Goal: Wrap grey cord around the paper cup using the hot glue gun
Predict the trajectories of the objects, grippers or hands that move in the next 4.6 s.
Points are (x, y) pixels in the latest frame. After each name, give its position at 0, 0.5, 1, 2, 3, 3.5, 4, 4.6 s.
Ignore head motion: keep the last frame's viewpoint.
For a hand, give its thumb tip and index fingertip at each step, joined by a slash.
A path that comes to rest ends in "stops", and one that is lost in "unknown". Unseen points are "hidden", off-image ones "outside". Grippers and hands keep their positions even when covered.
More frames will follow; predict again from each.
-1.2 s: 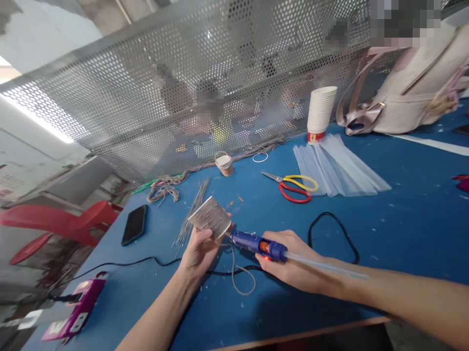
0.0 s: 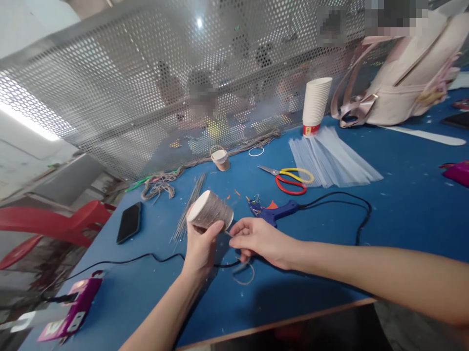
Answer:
cord-wrapped paper cup: (211, 212) (217, 214) (220, 217) (221, 217) (222, 217) (223, 218) stops
grey cord: (248, 267) (266, 270) (267, 269) (268, 268) (269, 265) stops
left hand: (223, 220)/(203, 201) (228, 221)/(214, 208) (228, 223)/(205, 201) (230, 226)/(214, 209) (236, 236)/(216, 206) (234, 236)/(219, 208) (234, 237)/(223, 208) (235, 237)/(217, 203)
right hand: (228, 245)/(231, 236) (238, 232)/(239, 237) (240, 231)/(241, 233) (241, 233)/(245, 235) (241, 232)/(246, 234) (245, 225)/(248, 231) (245, 226)/(247, 233) (243, 231)/(246, 235)

